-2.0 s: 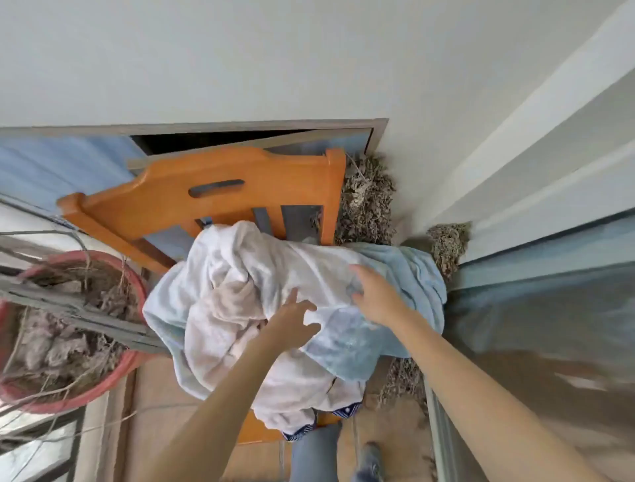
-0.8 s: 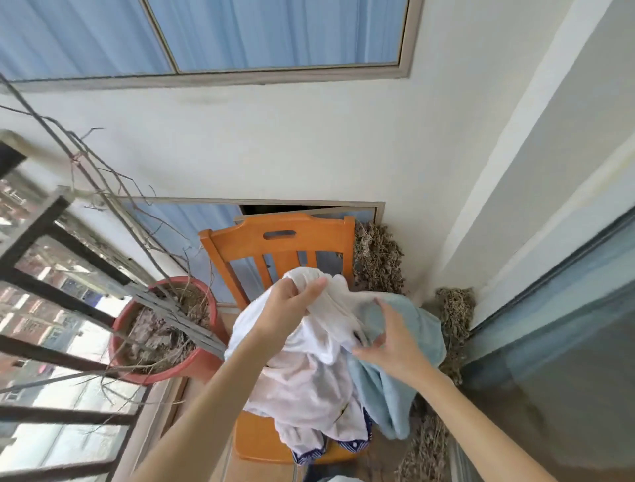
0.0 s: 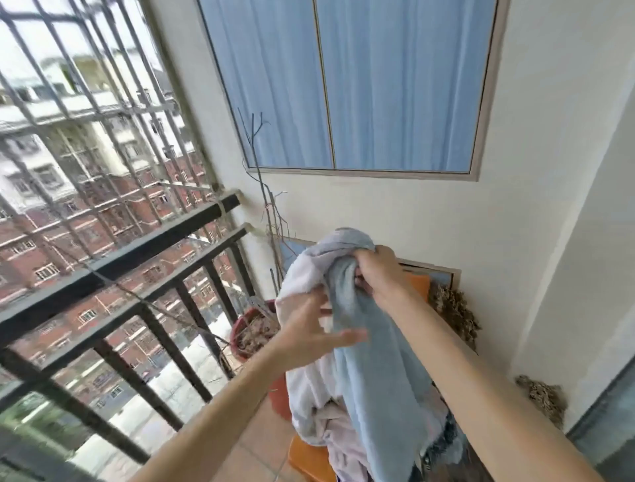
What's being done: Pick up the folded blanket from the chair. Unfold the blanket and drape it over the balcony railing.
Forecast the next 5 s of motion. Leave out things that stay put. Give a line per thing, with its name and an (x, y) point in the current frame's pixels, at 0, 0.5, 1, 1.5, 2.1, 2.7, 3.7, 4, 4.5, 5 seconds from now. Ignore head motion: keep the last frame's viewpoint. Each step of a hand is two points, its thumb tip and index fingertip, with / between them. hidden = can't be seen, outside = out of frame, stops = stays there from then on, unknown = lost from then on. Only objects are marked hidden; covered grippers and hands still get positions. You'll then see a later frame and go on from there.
beige and teal ginkgo-pattern blanket: (352, 363) (317, 389) (240, 402) (41, 381) outside outside outside outside outside outside
left hand: (366, 330)/(348, 291) (288, 299)/(280, 299) (150, 305)/(155, 300) outside unknown
right hand: (353, 256)/(349, 261) (368, 370)/(374, 372) (292, 368)/(273, 371) (4, 131)/outside unknown

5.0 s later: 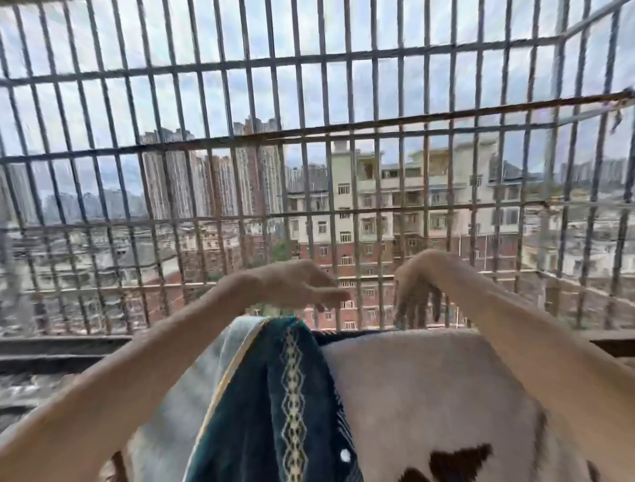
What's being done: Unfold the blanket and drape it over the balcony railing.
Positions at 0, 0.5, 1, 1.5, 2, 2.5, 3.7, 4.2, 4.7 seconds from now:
beige and teal ginkgo-pattern blanket: (357, 403) (368, 467) outside (149, 460) (74, 453) (31, 412) outside outside outside
left hand: (350, 296)/(339, 310) (308, 367)/(316, 345) (167, 338)/(188, 324) (4, 312)/(15, 318) (23, 332)/(14, 329) outside outside outside outside
right hand: (402, 329)/(408, 327) (339, 351)/(331, 342) (297, 358)/(292, 337) (310, 365)/(294, 345) (5, 334)/(27, 292) outside/(1, 291) outside outside (2, 241)/(34, 240)

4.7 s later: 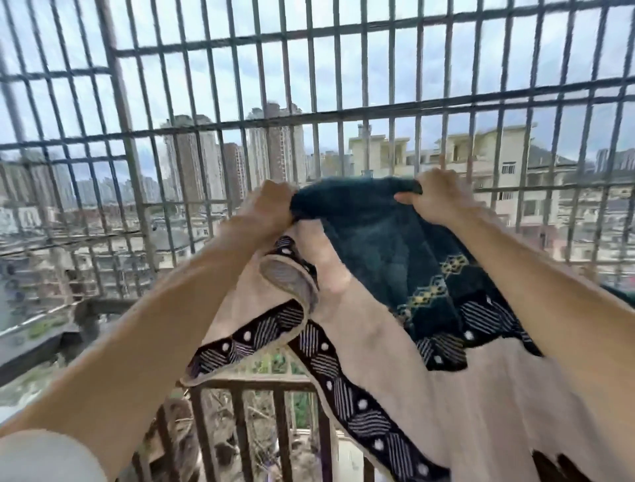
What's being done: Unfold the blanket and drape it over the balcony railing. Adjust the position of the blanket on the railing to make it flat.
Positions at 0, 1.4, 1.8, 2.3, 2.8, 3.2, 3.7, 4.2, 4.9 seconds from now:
beige and teal ginkgo-pattern blanket: (417, 333) (483, 431) (411, 350) (397, 360) (448, 415) (476, 434) (399, 394) (272, 366) (310, 409)
left hand: (302, 212)/(291, 209) (313, 289)/(311, 290) (276, 224)/(269, 226) (306, 293)/(299, 295) (309, 295)/(315, 294) (328, 319)/(320, 307) (262, 261)/(264, 258) (164, 252)/(166, 247) (254, 279)/(274, 281)
right hand: (392, 196)/(420, 197) (397, 277)/(400, 278) (337, 202)/(342, 201) (352, 262)/(360, 259) (375, 300)/(391, 300) (404, 328)/(407, 312) (348, 270)/(348, 271) (248, 260)/(243, 262) (299, 292)/(307, 296)

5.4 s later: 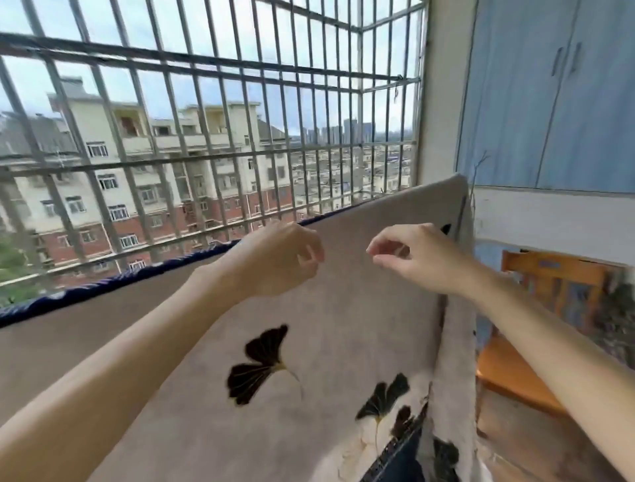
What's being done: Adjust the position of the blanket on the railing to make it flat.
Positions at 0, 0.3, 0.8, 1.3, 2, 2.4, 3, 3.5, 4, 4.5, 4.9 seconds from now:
beige and teal ginkgo-pattern blanket: (298, 348) (298, 348) (298, 348) (421, 250) (417, 249) (383, 239) (349, 277) (393, 263) (395, 266) (410, 225) (343, 223)
left hand: (315, 258)/(327, 259) (421, 245)/(426, 247) (460, 211)/(465, 213) (447, 177)/(439, 176) (427, 163)/(431, 163) (398, 130)/(402, 131) (356, 191)/(361, 194) (457, 184)/(459, 179) (438, 181)/(441, 182) (419, 129)/(416, 144) (311, 105)/(309, 99)
right hand: (374, 261)/(368, 257) (497, 250)/(490, 247) (519, 244)/(513, 245) (466, 215)/(471, 213) (488, 181)/(477, 177) (475, 130)/(461, 120) (409, 179)/(406, 186) (464, 177)/(460, 167) (467, 224)/(468, 228) (489, 138)/(481, 135) (422, 100)/(416, 94)

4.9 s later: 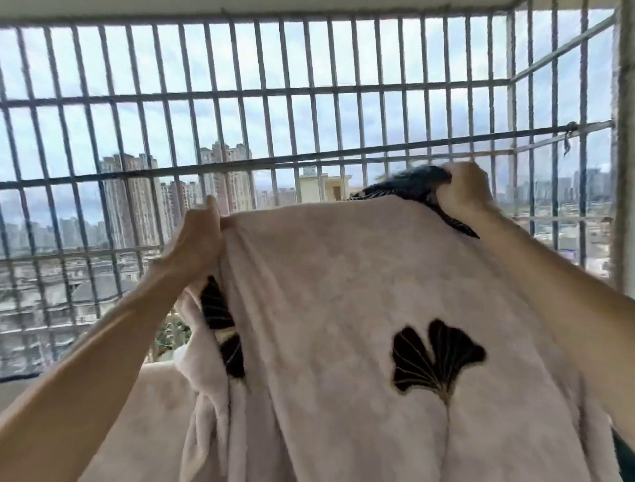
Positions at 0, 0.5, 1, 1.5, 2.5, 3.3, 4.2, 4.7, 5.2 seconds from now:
beige and teal ginkgo-pattern blanket: (347, 348) (262, 440) outside outside outside outside outside outside outside
left hand: (216, 217)/(217, 211) (224, 323)/(220, 328) (152, 331)/(154, 331) outside outside outside outside outside outside
right hand: (440, 188)/(434, 179) (339, 331)/(345, 337) (144, 382)/(156, 381) (33, 402)/(66, 395) outside outside outside outside outside

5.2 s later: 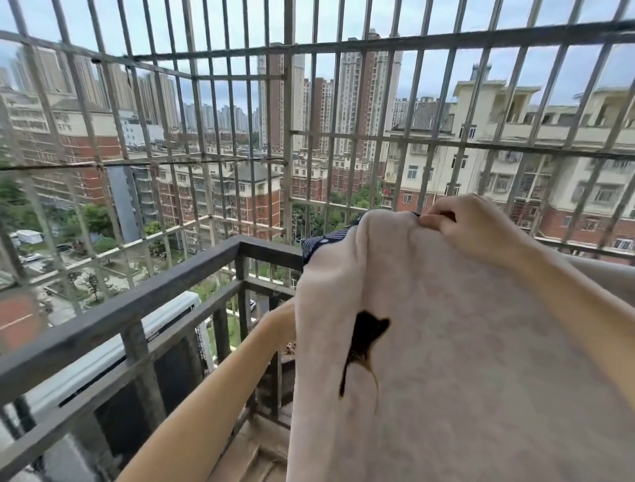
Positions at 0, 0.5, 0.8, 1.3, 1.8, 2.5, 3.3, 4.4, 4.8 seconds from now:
beige and teal ginkgo-pattern blanket: (456, 358) (430, 326) (408, 344) (533, 413) outside outside outside hidden hidden
left hand: (329, 310)/(336, 308) (267, 200)/(266, 226) (199, 235)/(191, 261) (349, 247)/(350, 236) outside outside unknown
right hand: (421, 217)/(423, 223) (483, 150)/(467, 148) (417, 208)/(417, 213) (480, 242)/(476, 239) outside unknown

